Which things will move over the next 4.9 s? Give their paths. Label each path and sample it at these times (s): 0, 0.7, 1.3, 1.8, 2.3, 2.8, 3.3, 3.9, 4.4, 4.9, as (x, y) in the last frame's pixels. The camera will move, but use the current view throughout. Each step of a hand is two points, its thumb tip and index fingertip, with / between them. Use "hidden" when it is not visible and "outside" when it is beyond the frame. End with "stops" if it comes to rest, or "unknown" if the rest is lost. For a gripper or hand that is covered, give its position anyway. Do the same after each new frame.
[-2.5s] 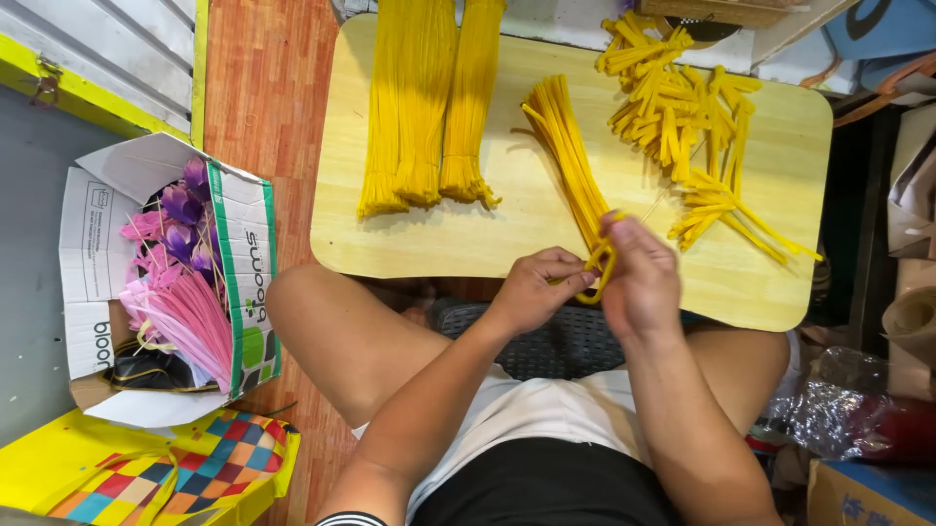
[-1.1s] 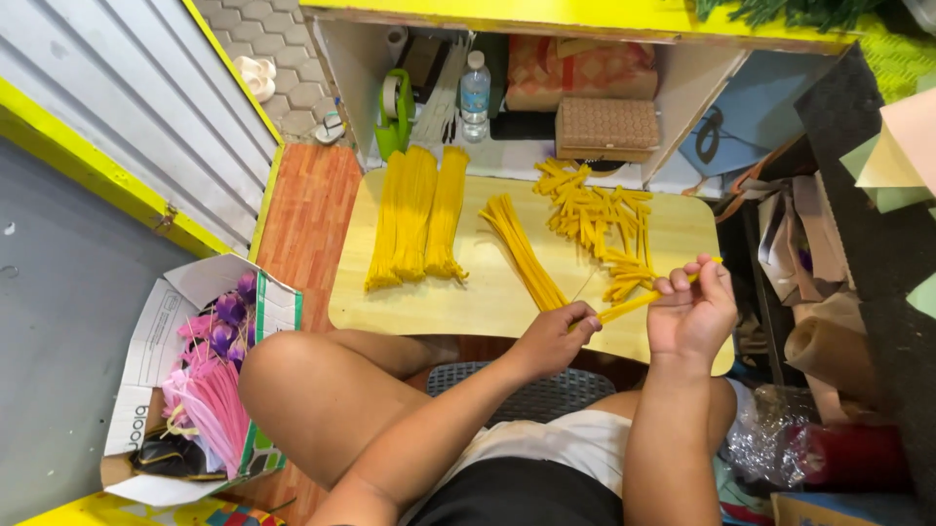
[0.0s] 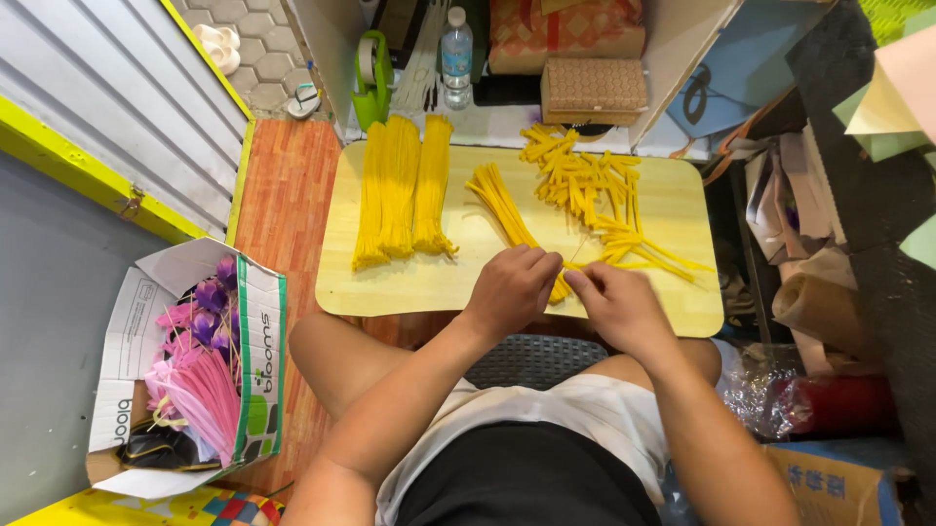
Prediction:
yellow pipe cleaner piece: (566, 267) (566, 347) (558, 312) (545, 315) (544, 311) (542, 318) (538, 322) (534, 308) (628, 231) (628, 231)
left hand: (554, 270)/(556, 267) (559, 341)/(557, 361) (543, 318)/(546, 315) (533, 314)/(538, 320) (533, 317)/(539, 328) (507, 289)/(536, 304) (527, 311)/(531, 316) (541, 305)/(540, 297) (493, 300)/(495, 301) (490, 310)/(492, 311)
right hand: (568, 272)/(576, 287) (571, 346)/(561, 350) (557, 311)/(551, 313) (577, 298)/(575, 297) (540, 311)/(542, 314) (553, 307)/(546, 307) (551, 305)/(554, 278) (545, 317)/(543, 306) (666, 233)/(675, 218) (541, 262)/(545, 257)

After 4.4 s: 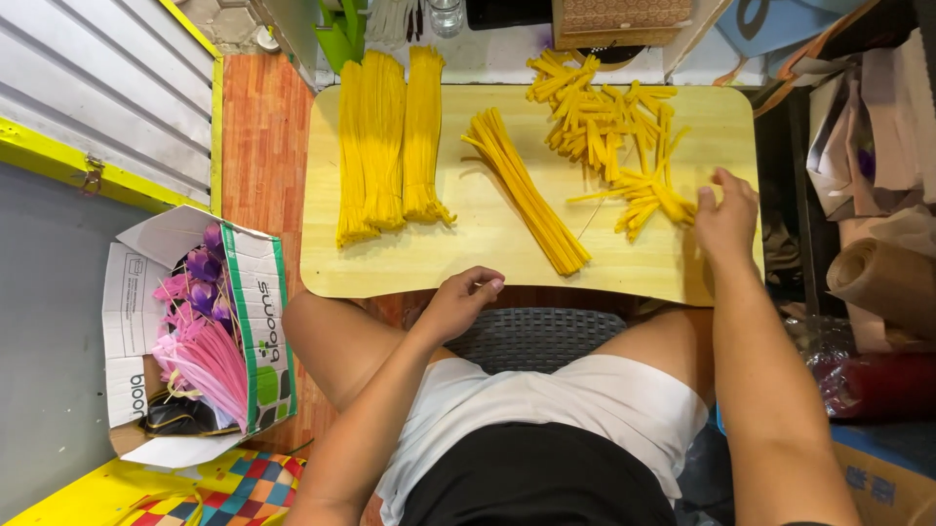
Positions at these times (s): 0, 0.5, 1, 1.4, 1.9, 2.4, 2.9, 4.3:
small bunch of yellow pipe cleaners: hidden hidden (540, 225) (535, 196) (570, 177) (528, 254) (500, 323) (502, 294)
single yellow pipe cleaner: hidden hidden hidden hidden (518, 235) (476, 258) stops
left hand: (500, 281)/(503, 279) (498, 288)/(500, 286) (519, 281)/(521, 281) (525, 225)/(528, 217) (531, 231)/(526, 220) (501, 182)/(511, 185) (449, 176)/(447, 218) (468, 212)/(461, 232)
right hand: (704, 189)/(715, 171) (555, 225)/(559, 220) (540, 233)/(545, 234) (538, 227)/(539, 230) (562, 222)/(565, 223) (538, 298)/(540, 289) (525, 384)/(501, 367) (529, 312)/(505, 311)

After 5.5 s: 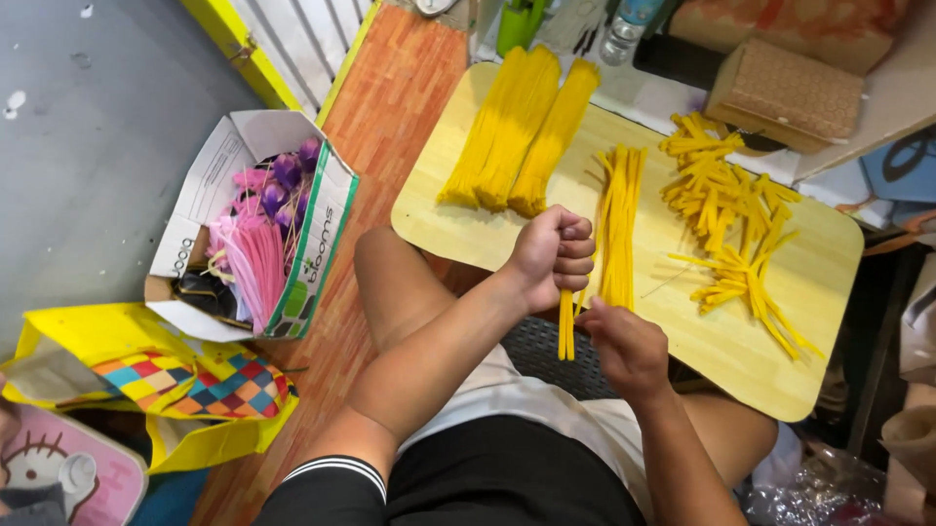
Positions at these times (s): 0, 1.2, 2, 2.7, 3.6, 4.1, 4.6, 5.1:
small bunch of yellow pipe cleaners: (566, 310) (559, 297) (581, 316) (564, 334) (507, 231) (559, 230) (608, 262) (613, 267)
single yellow pipe cleaner: (598, 241) (598, 241) (598, 241) (598, 241) (590, 265) (621, 270) (662, 321) (664, 325)
left hand: (581, 220)/(562, 236) (560, 277)/(576, 294) (601, 288)/(597, 301) (575, 316)/(578, 310) (500, 236)/(520, 240) (550, 235)/(578, 231) (603, 263)/(635, 265) (607, 271)/(636, 278)
right hand: (588, 326)/(586, 298) (561, 311)/(548, 323) (586, 329)/(576, 328) (560, 355)/(580, 329) (579, 304)/(568, 291) (629, 277)/(631, 271) (642, 299)/(651, 290) (641, 297)/(645, 282)

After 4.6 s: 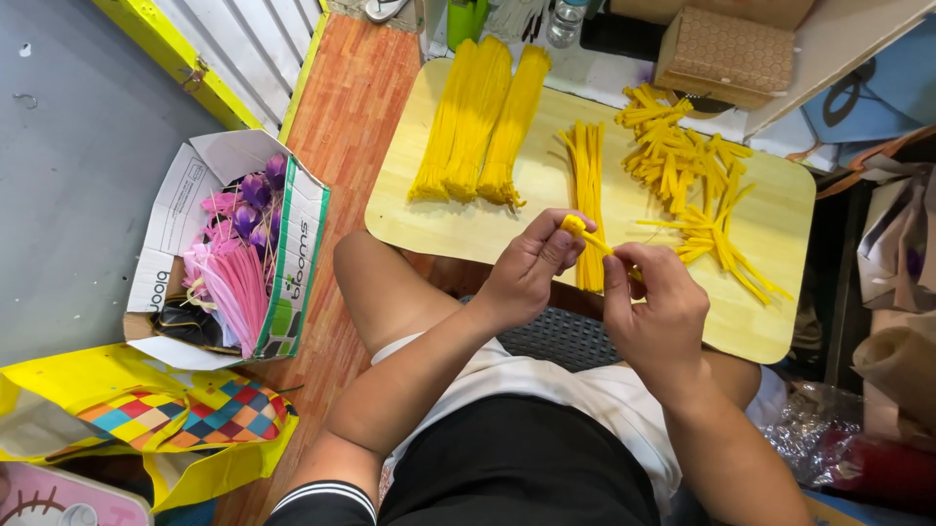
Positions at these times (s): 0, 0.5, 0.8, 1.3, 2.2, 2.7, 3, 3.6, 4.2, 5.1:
small bunch of yellow pipe cleaners: (572, 226) (578, 232) (575, 226) (592, 244) (565, 239) (501, 213) hidden hidden hidden hidden
single yellow pipe cleaner: (603, 247) (604, 250) (598, 250) (610, 256) (599, 271) (570, 255) (627, 315) (604, 342) (662, 298) (590, 283)
left hand: (567, 228)/(598, 226) (573, 236)/(601, 239) (567, 232)/(596, 230) (587, 249)/(613, 236) (569, 233)/(597, 219) (506, 212)/(519, 217) (555, 260)/(565, 278) (598, 310)/(594, 322) (616, 303)/(620, 327) (577, 288)/(571, 294)
right hand: (609, 258)/(615, 248) (607, 255)/(608, 241) (601, 257)/(602, 243) (610, 259)/(613, 252) (607, 288)/(608, 283) (654, 310)/(657, 298) (718, 288)/(700, 283) (614, 263)/(605, 266) (779, 236)/(750, 232) (591, 289)/(590, 278)

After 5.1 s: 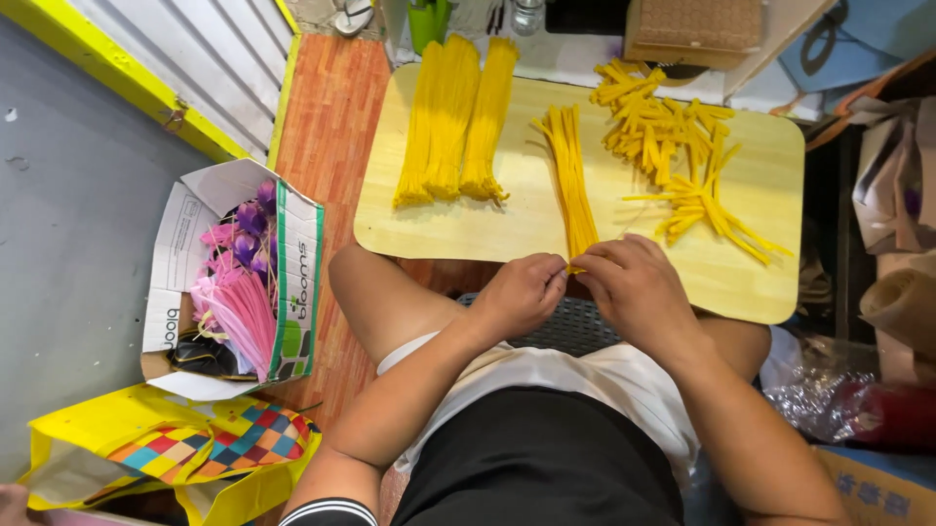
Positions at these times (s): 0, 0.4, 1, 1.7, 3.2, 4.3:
small bunch of yellow pipe cleaners: hidden hidden hidden (584, 292) (577, 303) (695, 201)
single yellow pipe cleaner: (572, 269) (581, 276) (621, 304) (599, 279) (574, 293) (704, 208)
left hand: (566, 275)/(561, 282) (567, 288)/(561, 277) (570, 307)/(559, 292) (564, 292)/(576, 285) (570, 310)/(575, 325) (546, 294)/(547, 291)
right hand: (579, 274)/(577, 263) (575, 285)/(594, 294) (579, 285)/(572, 310) (587, 292)/(581, 287) (583, 306)/(582, 303) (728, 190)/(742, 169)

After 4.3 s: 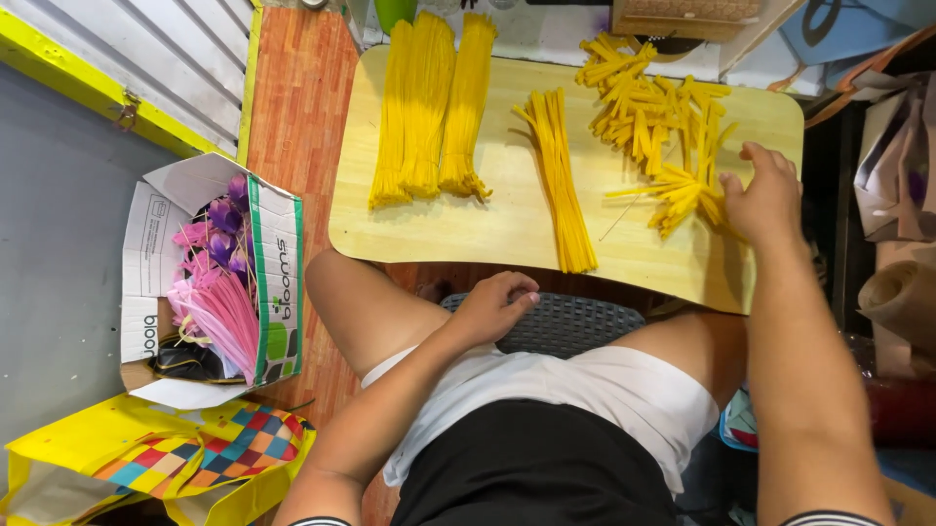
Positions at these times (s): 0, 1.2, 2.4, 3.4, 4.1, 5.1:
small bunch of yellow pipe cleaners: hidden (584, 201) (585, 262) (558, 274) (555, 272) (568, 271)
left hand: (536, 295)/(538, 290) (578, 228)/(586, 211) (589, 225)/(608, 230) (557, 199)/(557, 206) (559, 209)/(560, 210) (576, 220)/(584, 235)
right hand: (727, 173)/(742, 149) (588, 199)/(599, 184) (584, 274)/(575, 275) (579, 279)/(555, 275) (553, 297)/(549, 287) (568, 288)/(555, 282)

